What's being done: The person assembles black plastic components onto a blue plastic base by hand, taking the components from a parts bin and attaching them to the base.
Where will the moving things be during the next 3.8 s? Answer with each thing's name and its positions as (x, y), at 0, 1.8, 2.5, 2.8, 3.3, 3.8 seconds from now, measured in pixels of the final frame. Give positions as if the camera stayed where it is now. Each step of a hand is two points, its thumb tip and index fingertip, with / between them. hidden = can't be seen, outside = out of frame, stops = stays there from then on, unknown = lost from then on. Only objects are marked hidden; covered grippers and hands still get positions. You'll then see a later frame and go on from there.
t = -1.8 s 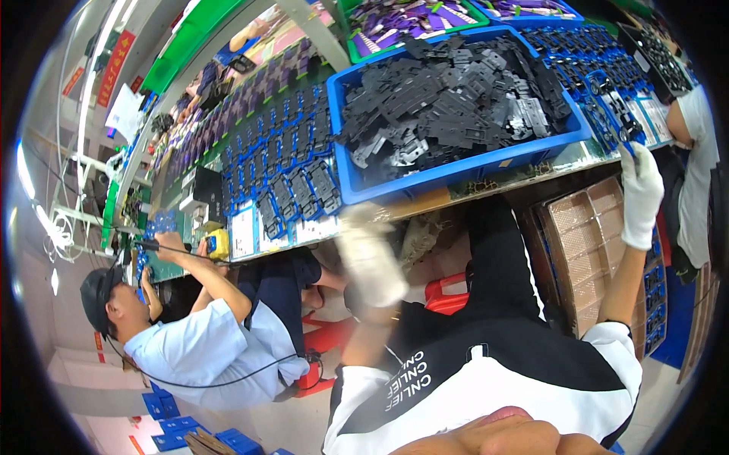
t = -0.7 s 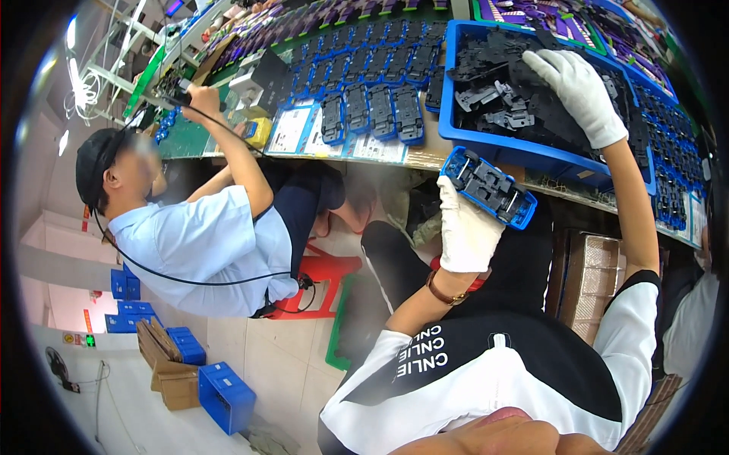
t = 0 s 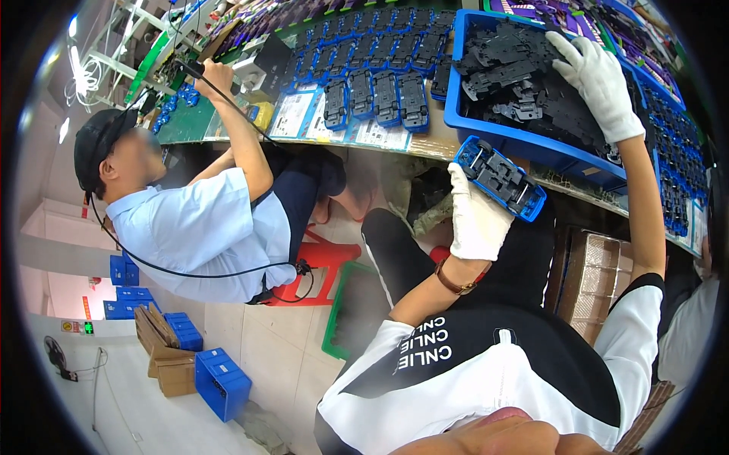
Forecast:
blue toy car body: (499, 179) (480, 187) (470, 187) (471, 187) (310, 139) (320, 148)
black plastic chassis plate: hidden (480, 188) (471, 189) (471, 188) (308, 136) (319, 147)
left hand: (446, 168)/(490, 152) (474, 183)/(466, 161) (472, 182)/(464, 163) (474, 186)/(461, 166) (306, 143)/(287, 140) (317, 146)/(311, 139)
right hand: (566, 60)/(550, 31) (510, 204)/(508, 179) (508, 209)/(506, 186) (505, 206)/(505, 183) (560, 221)/(558, 208) (578, 226)/(576, 218)

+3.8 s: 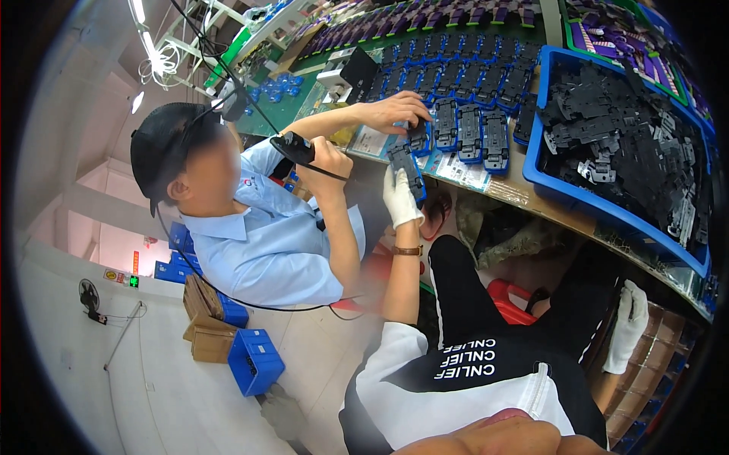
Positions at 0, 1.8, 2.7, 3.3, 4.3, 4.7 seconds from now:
blue toy car body: (407, 173) (430, 131) stops
blue toy car body: hidden (614, 246) (588, 246) (583, 248) (574, 258) (566, 255)
black plastic chassis plate: (406, 172) (429, 129) stops
black plastic chassis plate: hidden hidden (644, 243) (587, 248) (574, 260) (566, 257)
left hand: (403, 169)/(398, 160) (594, 238)/(614, 227) (544, 224)/(584, 216) (576, 244)/(589, 225) (571, 256)/(568, 224) (561, 251)/(559, 223)
right hand: (629, 295)/(630, 287) (636, 282)/(643, 263) (634, 261)/(659, 212) (584, 277)/(597, 238) (585, 289)/(596, 255) (580, 282)/(595, 247)

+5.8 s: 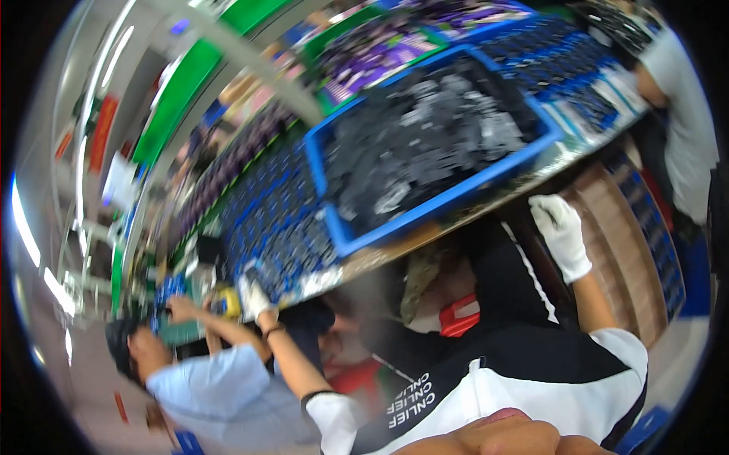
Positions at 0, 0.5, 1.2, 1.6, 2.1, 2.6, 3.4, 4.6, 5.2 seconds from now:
blue toy car body: hidden (595, 113) (436, 239) (429, 254) (434, 261) (423, 270) (419, 268) (411, 263) (416, 266)
black plastic chassis plate: hidden hidden hidden (433, 112) (447, 159) (425, 218) (427, 246) (418, 257) (418, 268)
left hand: (254, 280)/(246, 274) (244, 277)/(236, 274) (419, 255)/(426, 222) (388, 267)/(408, 237) (378, 274)/(409, 232) (370, 282)/(404, 242) (368, 287)/(403, 242) (387, 284)/(404, 239) (410, 263)/(392, 244)
right hand: (543, 211)/(539, 202) (603, 132)/(608, 128) (484, 223)/(479, 207) (433, 124)/(433, 107) (457, 164)/(463, 167) (452, 233)/(430, 215) (462, 254)/(436, 235) (444, 279)/(428, 257) (457, 260)/(450, 230)

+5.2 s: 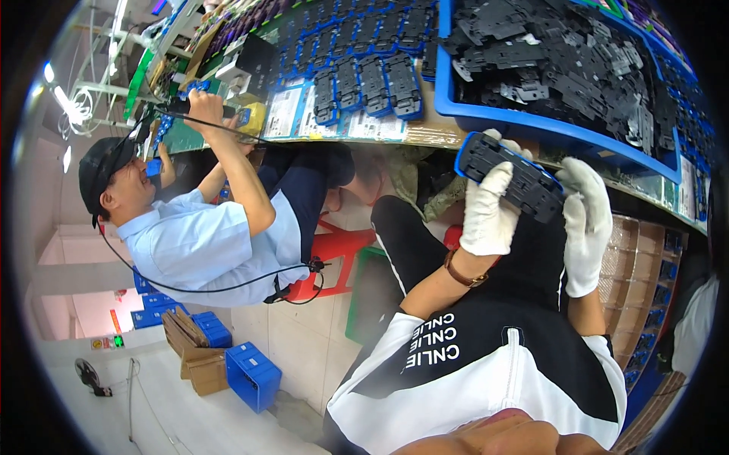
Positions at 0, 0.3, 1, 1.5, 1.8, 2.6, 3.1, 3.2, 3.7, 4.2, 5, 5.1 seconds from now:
blue toy car body: (509, 176) (519, 177) (620, 231) (621, 236) (607, 218) (514, 202) (499, 207) (491, 204) (328, 178) (272, 109) (321, 89) (321, 89)
black plastic chassis plate: (513, 180) (519, 178) (616, 234) (617, 240) (602, 223) (513, 204) (498, 209) (490, 206) (325, 177) (272, 106) (322, 86) (322, 86)
left hand: (508, 169)/(493, 136) (511, 176)/(490, 136) (585, 200)/(593, 180) (583, 176)/(590, 163) (569, 181)/(568, 164) (506, 191)/(498, 165) (487, 191)/(481, 168) (483, 188)/(475, 166) (323, 169)/(324, 158) (274, 115)/(268, 104) (391, 130)/(387, 112) (488, 166)/(486, 135)
right hand: (561, 201)/(567, 165) (551, 204)/(545, 167) (608, 244)/(611, 219) (603, 250)/(616, 227) (587, 242)/(597, 210) (521, 244)/(552, 193) (507, 243)/(534, 206) (504, 238)/(529, 202) (564, 211)/(580, 182) (617, 224)/(625, 209) (701, 221)/(706, 220) (702, 226)/(706, 225)

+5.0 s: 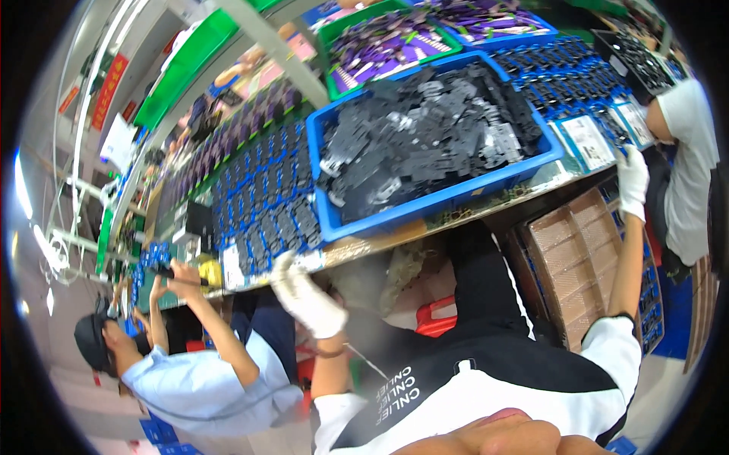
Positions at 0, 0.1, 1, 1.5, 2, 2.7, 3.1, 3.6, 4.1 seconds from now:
blue toy car body: (616, 131) (611, 128) (397, 267) (419, 249) (409, 250) (384, 255) (397, 249) (501, 227) (507, 224)
black plastic chassis plate: hidden hidden hidden (440, 110) (454, 101) (370, 262) (399, 251) (509, 235) (515, 228)
left hand: (299, 268)/(293, 255) (370, 266)/(363, 244) (354, 269)/(377, 255) (371, 248)/(402, 232) (365, 249)/(397, 228) (355, 273)/(381, 227) (393, 251)/(396, 232) (478, 220)/(481, 200) (488, 222)/(490, 204)
right hand: (620, 153)/(624, 146) (617, 159)/(621, 153) (429, 139)/(420, 138) (441, 141)/(433, 120) (465, 98)/(455, 83) (417, 264)/(394, 240) (428, 266)/(427, 231) (513, 259)/(512, 234) (507, 256)/(507, 228)

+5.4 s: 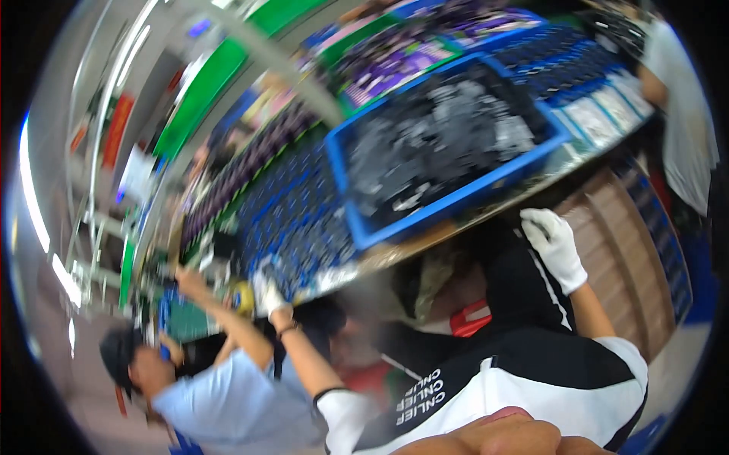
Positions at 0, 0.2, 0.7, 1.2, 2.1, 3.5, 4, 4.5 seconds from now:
blue toy car body: hidden hidden (561, 93) (583, 93) (434, 257) (435, 263) (433, 264) (448, 264)
black plastic chassis plate: hidden hidden hidden hidden (451, 161) (443, 222) (455, 214) (450, 229)
left hand: (269, 279)/(260, 271) (263, 271)/(257, 263) (260, 259)/(258, 259) (325, 253)/(320, 238) (395, 269)/(416, 240) (392, 272)/(421, 237) (393, 270)/(417, 237) (403, 265)/(435, 233)
right hand: (530, 228)/(528, 218) (589, 159)/(589, 146) (569, 100)/(569, 96) (587, 96)/(588, 97) (474, 171)/(452, 147) (464, 224)/(443, 204) (468, 205)/(455, 196) (474, 241)/(452, 220)

